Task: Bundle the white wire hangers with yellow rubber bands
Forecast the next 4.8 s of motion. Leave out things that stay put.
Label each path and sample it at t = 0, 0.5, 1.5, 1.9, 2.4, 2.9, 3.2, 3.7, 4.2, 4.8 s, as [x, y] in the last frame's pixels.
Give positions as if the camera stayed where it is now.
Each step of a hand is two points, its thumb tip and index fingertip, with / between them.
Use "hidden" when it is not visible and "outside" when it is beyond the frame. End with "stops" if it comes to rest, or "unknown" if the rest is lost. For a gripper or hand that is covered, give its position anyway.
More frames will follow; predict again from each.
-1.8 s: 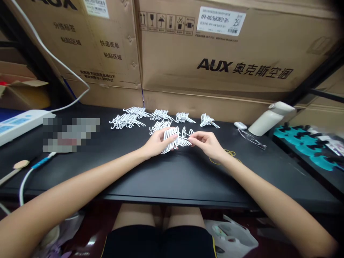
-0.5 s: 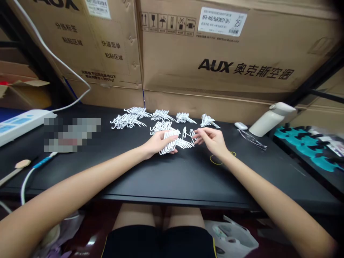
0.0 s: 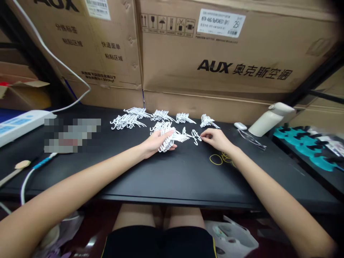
white wire hanger: [196, 137] [213, 131] [182, 142] hidden hidden hidden hidden hidden hidden hidden
white wire hanger: [184, 131] [184, 131] [184, 131] [184, 131] [184, 131] [184, 131] [185, 132] [192, 125] [183, 137] [179, 138]
left hand: [175, 131]/[173, 138] [177, 133]/[175, 136] [182, 141]/[183, 135] [182, 142]/[182, 136] [181, 139]/[180, 135] [181, 139]/[179, 139] [178, 135]/[177, 134] [178, 136]/[175, 128] stops
right hand: [202, 138]/[201, 139] [218, 138]/[218, 137] [191, 145]/[191, 145] [190, 145]/[189, 146] [186, 144]/[186, 145] [190, 137]/[187, 141] [193, 138]/[192, 139] [203, 132]/[203, 132] [195, 141]/[194, 142] [191, 142]/[190, 144]

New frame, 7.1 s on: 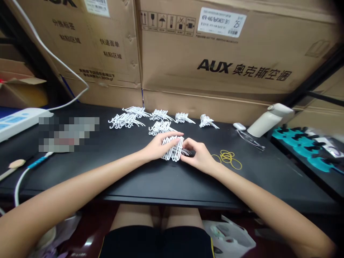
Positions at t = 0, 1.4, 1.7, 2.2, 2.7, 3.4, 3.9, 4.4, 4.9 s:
left hand: [180, 141]/[184, 136] [183, 150]/[181, 140] [182, 156]/[180, 144] [174, 163]/[182, 147] [173, 159]/[174, 151] [163, 163]/[172, 155] [164, 162]/[165, 156] [178, 171]/[179, 157] [181, 167]/[178, 157]
right hand: [180, 156]/[182, 152] [180, 155]/[178, 144] [181, 158]/[178, 145] [179, 157]/[177, 147] [182, 158]/[179, 148] [180, 159]/[179, 147] [183, 159]/[181, 147] stops

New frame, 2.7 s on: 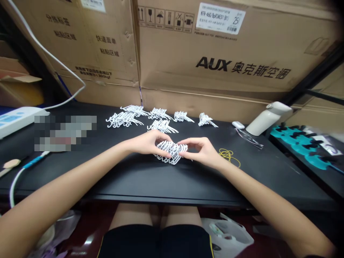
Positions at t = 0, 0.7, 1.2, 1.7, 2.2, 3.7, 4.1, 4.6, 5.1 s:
left hand: [171, 158]/[172, 150] [161, 162]/[171, 154] [162, 161]/[164, 155] [176, 170]/[178, 156] [180, 165]/[176, 156] [168, 163]/[175, 153] [168, 163]/[176, 151] [171, 161]/[175, 151] [172, 162]/[174, 152]

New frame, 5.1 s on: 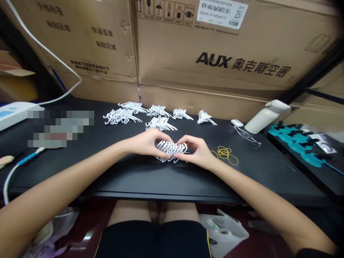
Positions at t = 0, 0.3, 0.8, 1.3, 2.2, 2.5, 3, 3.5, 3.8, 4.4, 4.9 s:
bundle of white wire hangers: [171, 150] [171, 150] [171, 149] [170, 149] [170, 149] [170, 149] [170, 148] [168, 143] [168, 144] stops
left hand: [170, 159]/[173, 149] [170, 157]/[174, 148] [171, 158]/[176, 145] [174, 160]/[171, 152] [174, 162]/[175, 153] [174, 164]/[174, 152] [174, 158]/[173, 153] [179, 142]/[177, 142] [178, 145]/[177, 134] [180, 142]/[179, 137] [180, 141]/[178, 140]
right hand: [176, 158]/[178, 148] [175, 157]/[178, 147] [177, 158]/[178, 142] [178, 157]/[178, 145] [177, 156]/[177, 145] [178, 158]/[177, 145] [178, 154]/[176, 140] [177, 151]/[176, 141] [180, 149]/[176, 147] [180, 151]/[175, 148] [180, 151]/[174, 150]

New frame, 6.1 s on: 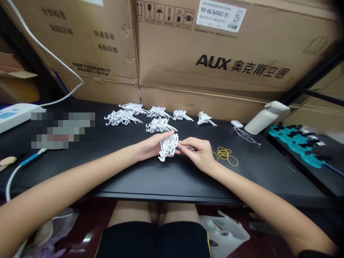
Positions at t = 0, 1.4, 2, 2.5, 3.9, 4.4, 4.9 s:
right hand: [180, 147]/[176, 146] [181, 147]/[180, 143] [181, 146]/[181, 146] [180, 148]/[178, 146] [179, 153]/[174, 153] [178, 153]/[175, 156] [178, 153]/[175, 149]

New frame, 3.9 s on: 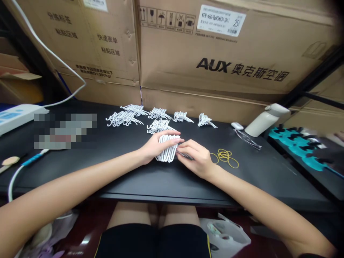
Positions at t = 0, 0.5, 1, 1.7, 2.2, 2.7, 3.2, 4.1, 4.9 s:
left hand: [180, 140]/[181, 135] [181, 148]/[178, 142] [179, 139]/[177, 141] [179, 139]/[179, 140] [178, 138]/[179, 137] [178, 137]/[178, 139] [179, 137]/[177, 141] [178, 134]/[178, 139] [178, 136]/[178, 138]

